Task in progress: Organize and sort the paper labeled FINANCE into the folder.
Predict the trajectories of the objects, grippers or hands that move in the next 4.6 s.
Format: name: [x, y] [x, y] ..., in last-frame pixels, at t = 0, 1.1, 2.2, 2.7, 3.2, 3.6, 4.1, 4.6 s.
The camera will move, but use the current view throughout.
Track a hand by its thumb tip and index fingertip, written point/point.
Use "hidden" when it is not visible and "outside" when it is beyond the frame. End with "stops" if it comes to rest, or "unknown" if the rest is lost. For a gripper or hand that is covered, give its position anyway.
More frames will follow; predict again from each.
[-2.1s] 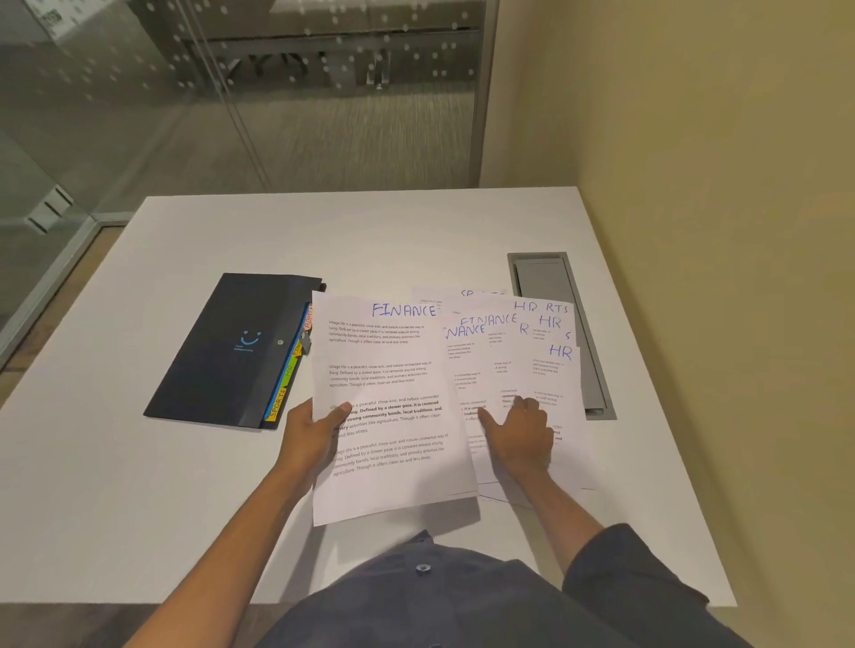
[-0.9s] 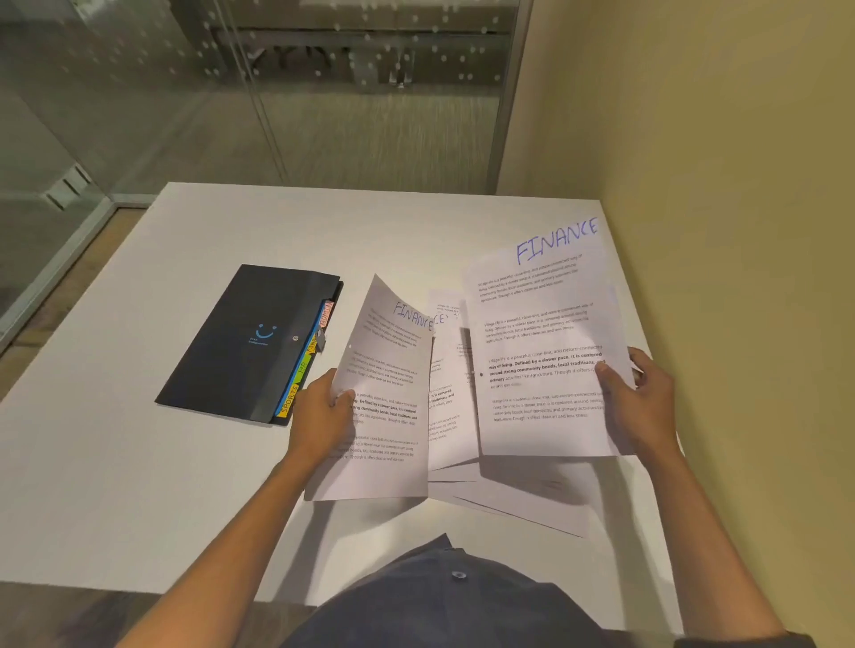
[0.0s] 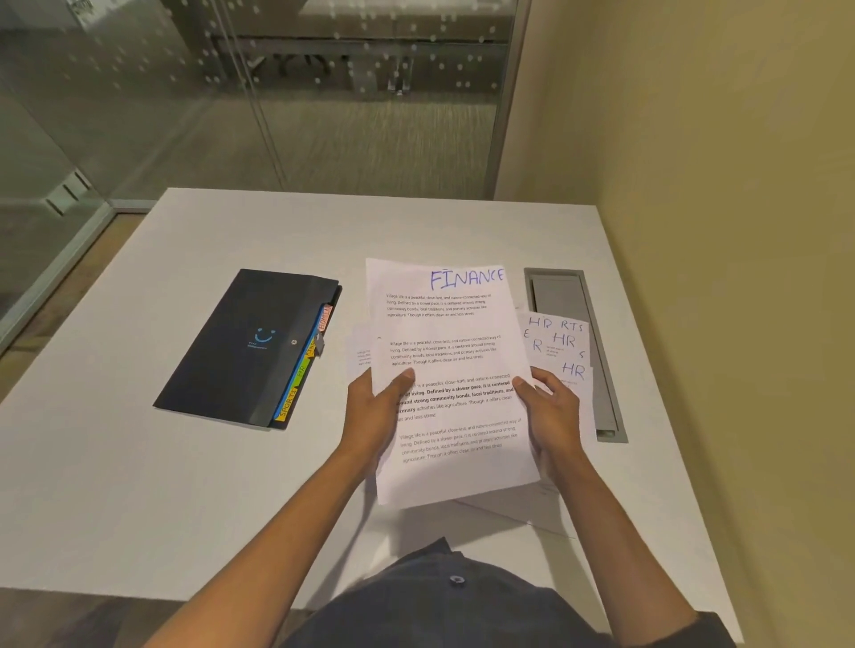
stack of FINANCE papers: [448, 381] [391, 419] [395, 375] [452, 378] [463, 351] [468, 382] [437, 390] [394, 416]
paper sheet labeled FINANCE: hidden [484, 401] [483, 375] hidden hidden hidden hidden hidden
left hand: [405, 370]/[410, 357] [358, 406]/[359, 399] [392, 368]/[395, 353] [405, 373]/[408, 354] [414, 377]/[420, 357] [431, 364]/[432, 348] [397, 368]/[396, 354] [355, 426]/[352, 406]
right hand: [514, 383]/[519, 374] [499, 415]/[539, 410] [521, 380]/[519, 364] [492, 377]/[509, 350] [498, 366]/[501, 353] [503, 365]/[509, 350] [490, 395]/[483, 385] [466, 394]/[473, 401]

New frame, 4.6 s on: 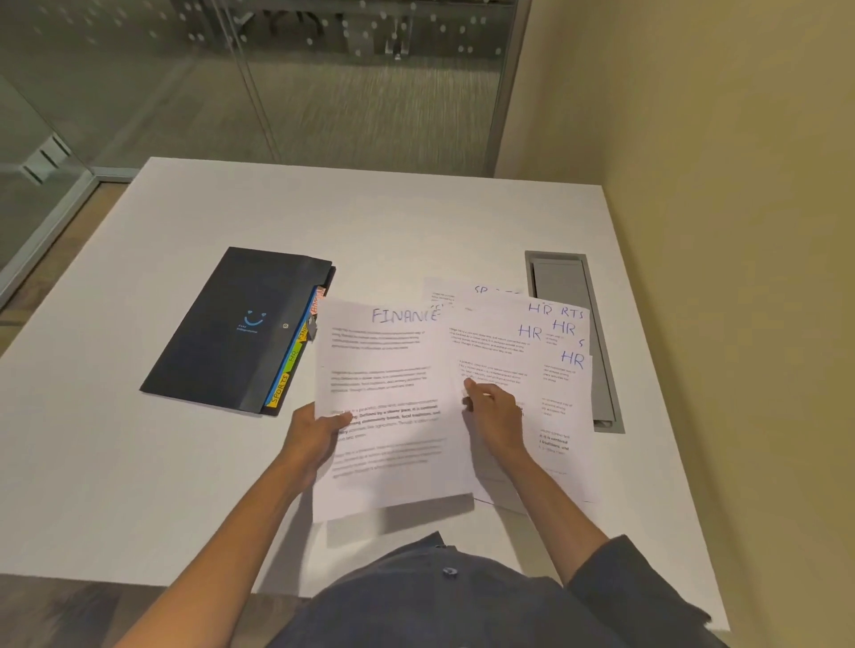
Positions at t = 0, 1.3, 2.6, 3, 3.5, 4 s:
stack of FINANCE papers: [389, 406] [360, 402] [435, 364] [479, 333] [462, 365] [470, 381]
left hand: [349, 416]/[346, 396] [321, 417]/[319, 397] [385, 364]/[385, 345] [410, 347]/[429, 337] [430, 341]/[426, 320] [436, 339]/[436, 348]
right hand: [464, 384]/[471, 390] [481, 402]/[485, 397] [489, 376]/[490, 364] [505, 355]/[506, 338] [508, 344]/[514, 331] [510, 362]/[514, 350]

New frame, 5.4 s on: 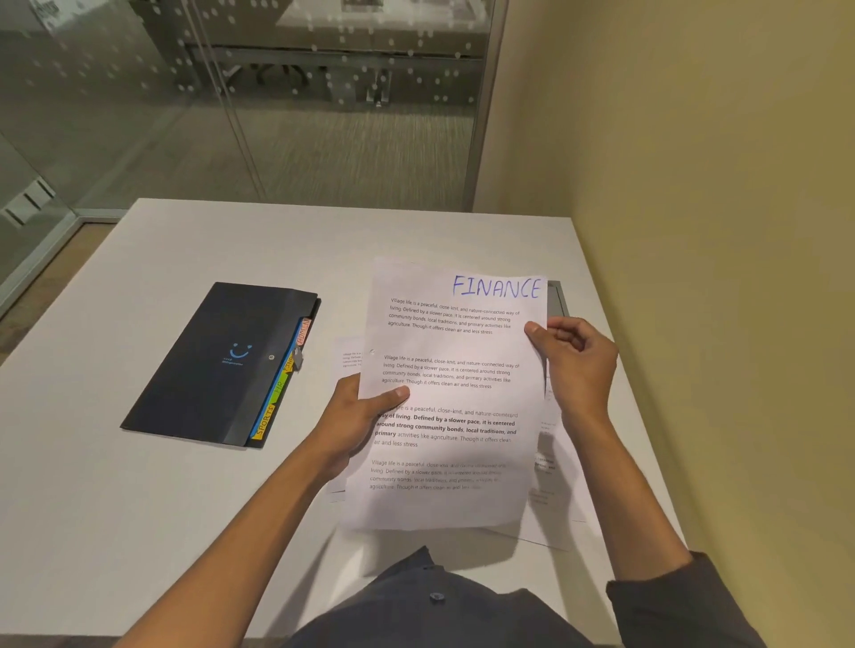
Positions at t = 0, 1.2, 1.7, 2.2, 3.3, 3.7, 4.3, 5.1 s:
stack of FINANCE papers: [450, 394] [445, 401] [449, 399] [445, 398] [448, 410] stops
right hand: [530, 325]/[546, 323] [523, 309]/[511, 319] [508, 317]/[523, 317] [542, 294]/[517, 296] [521, 313]/[525, 309] [516, 314]/[493, 318] [531, 318]/[528, 319] [496, 346]/[520, 283]

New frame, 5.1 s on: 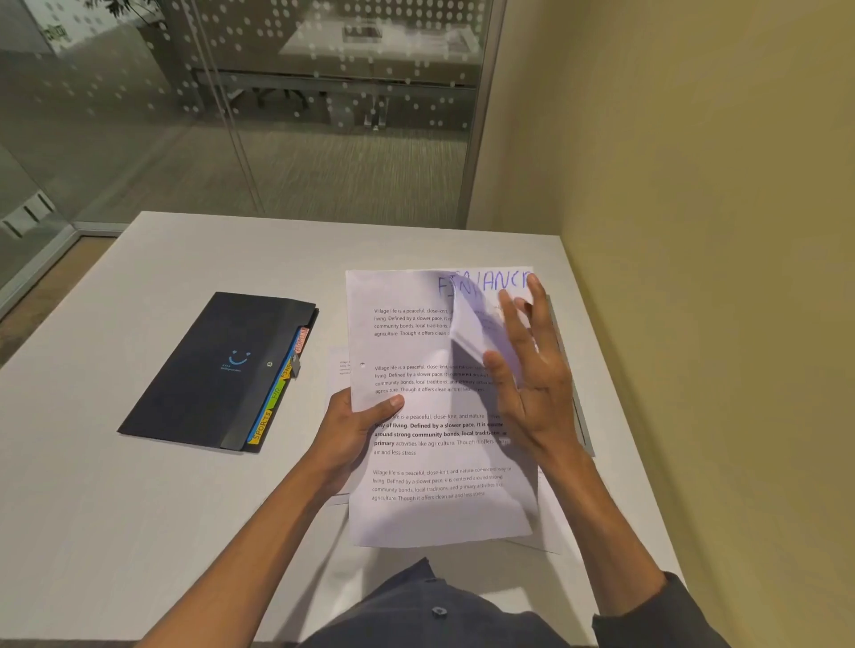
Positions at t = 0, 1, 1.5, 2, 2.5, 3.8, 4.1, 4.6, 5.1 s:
stack of FINANCE papers: [438, 408] [441, 398] [408, 349] [450, 362] [434, 401] [457, 404] [448, 409] [453, 376] [380, 378]
left hand: [401, 399]/[405, 382] [409, 372]/[413, 363] [348, 331]/[346, 319] [343, 338]/[345, 327] [372, 396]/[372, 389] [363, 273]/[387, 266] [357, 273]/[380, 268] [385, 391]/[400, 381] [308, 393]/[314, 394]
right hand: [487, 343]/[509, 286] [488, 372]/[486, 361] [502, 400]/[503, 391] [518, 386]/[522, 373] [499, 409]/[505, 393] [509, 390]/[499, 384] [496, 397]/[489, 385] [493, 373]/[497, 363] [417, 392]/[417, 383]

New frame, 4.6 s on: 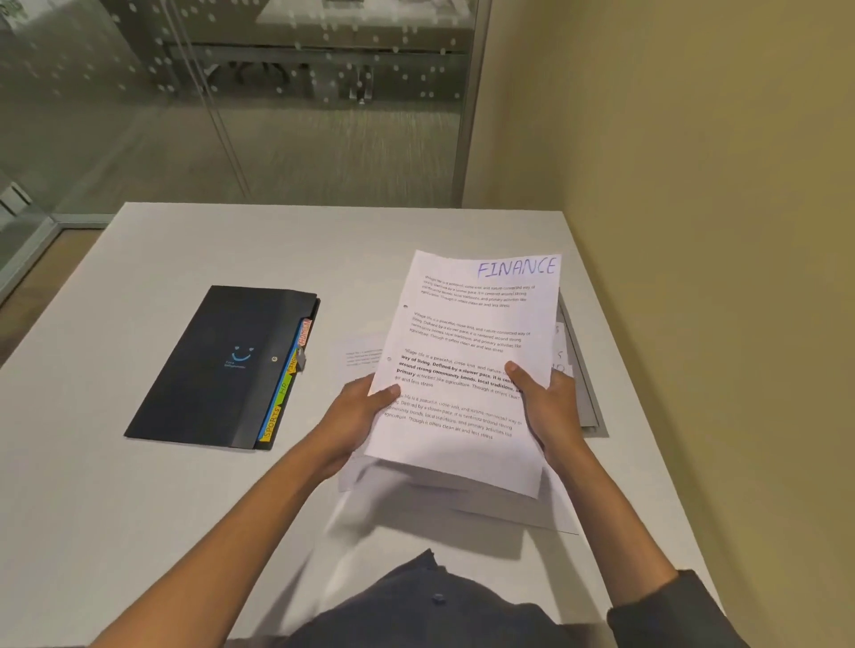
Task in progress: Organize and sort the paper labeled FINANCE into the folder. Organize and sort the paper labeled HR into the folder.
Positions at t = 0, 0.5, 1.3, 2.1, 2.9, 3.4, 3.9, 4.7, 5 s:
stack of FINANCE papers: [468, 367] [391, 372] [395, 378] [372, 377] [322, 363] [314, 370] [308, 410] hidden hidden
black expanding folder with smiley: [230, 365] [230, 365] [223, 361] [220, 368] [243, 369] [263, 367] [283, 369] [255, 366] [255, 366]
left hand: [399, 387]/[414, 376] [318, 391]/[324, 391] [276, 403]/[243, 362] [254, 393]/[250, 391] [273, 390]/[277, 371] [287, 387]/[293, 362] [300, 384]/[304, 350] [337, 409]/[336, 394] [418, 464]/[417, 431]
right hand: [509, 362]/[511, 351] [431, 385]/[430, 375] [429, 389]/[430, 377] [407, 384]/[408, 375] [351, 350]/[357, 350] [319, 360]/[329, 357] [309, 382]/[308, 385] [456, 438]/[450, 432] [505, 459]/[519, 458]

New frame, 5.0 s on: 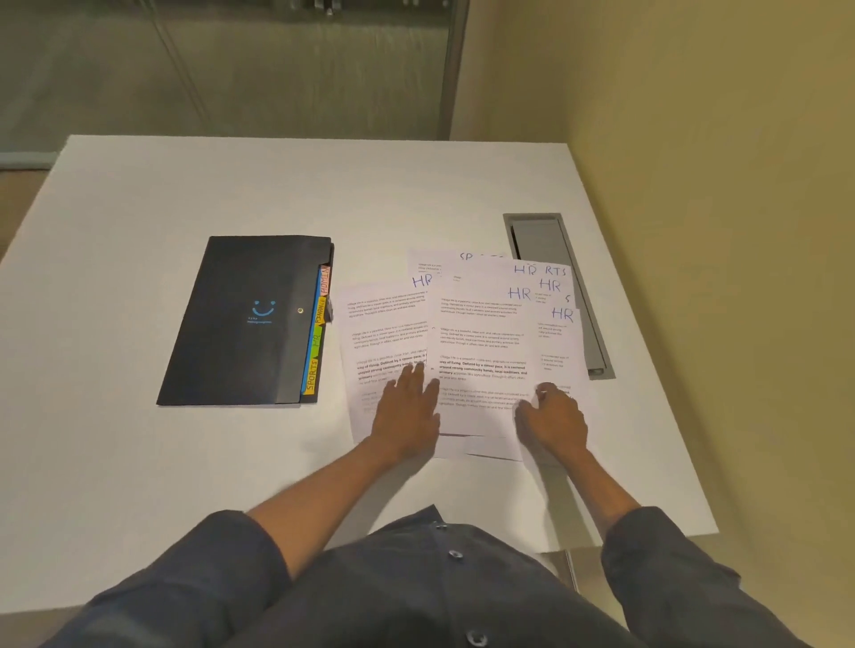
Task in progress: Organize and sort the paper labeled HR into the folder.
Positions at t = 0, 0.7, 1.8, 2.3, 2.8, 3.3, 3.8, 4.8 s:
paper sheet labeled HR: [482, 354] [510, 372] [452, 369] [446, 364] [448, 354] [442, 356] [477, 366] [443, 375]
paper sheet labeled HR: [556, 367] [556, 367] [544, 383] [542, 381] [577, 353] [508, 358] hidden hidden
paper sheet labeled HR: [548, 297] [548, 297] [548, 297] [548, 297] [548, 297] [548, 297] [548, 297] [540, 341]
left hand: [436, 414]/[432, 381] [490, 458]/[485, 420] [425, 394]/[420, 376] [420, 373]/[418, 356] [422, 363]/[417, 343] [460, 353]/[476, 352] [444, 384]/[445, 359] [416, 369]/[417, 353]
right hand: [522, 405]/[534, 403] [555, 391]/[568, 394] [557, 411]/[596, 405] [607, 394]/[609, 397] [658, 356]/[654, 346] [569, 369]/[570, 356] [543, 373]/[541, 370] [599, 363]/[597, 358]

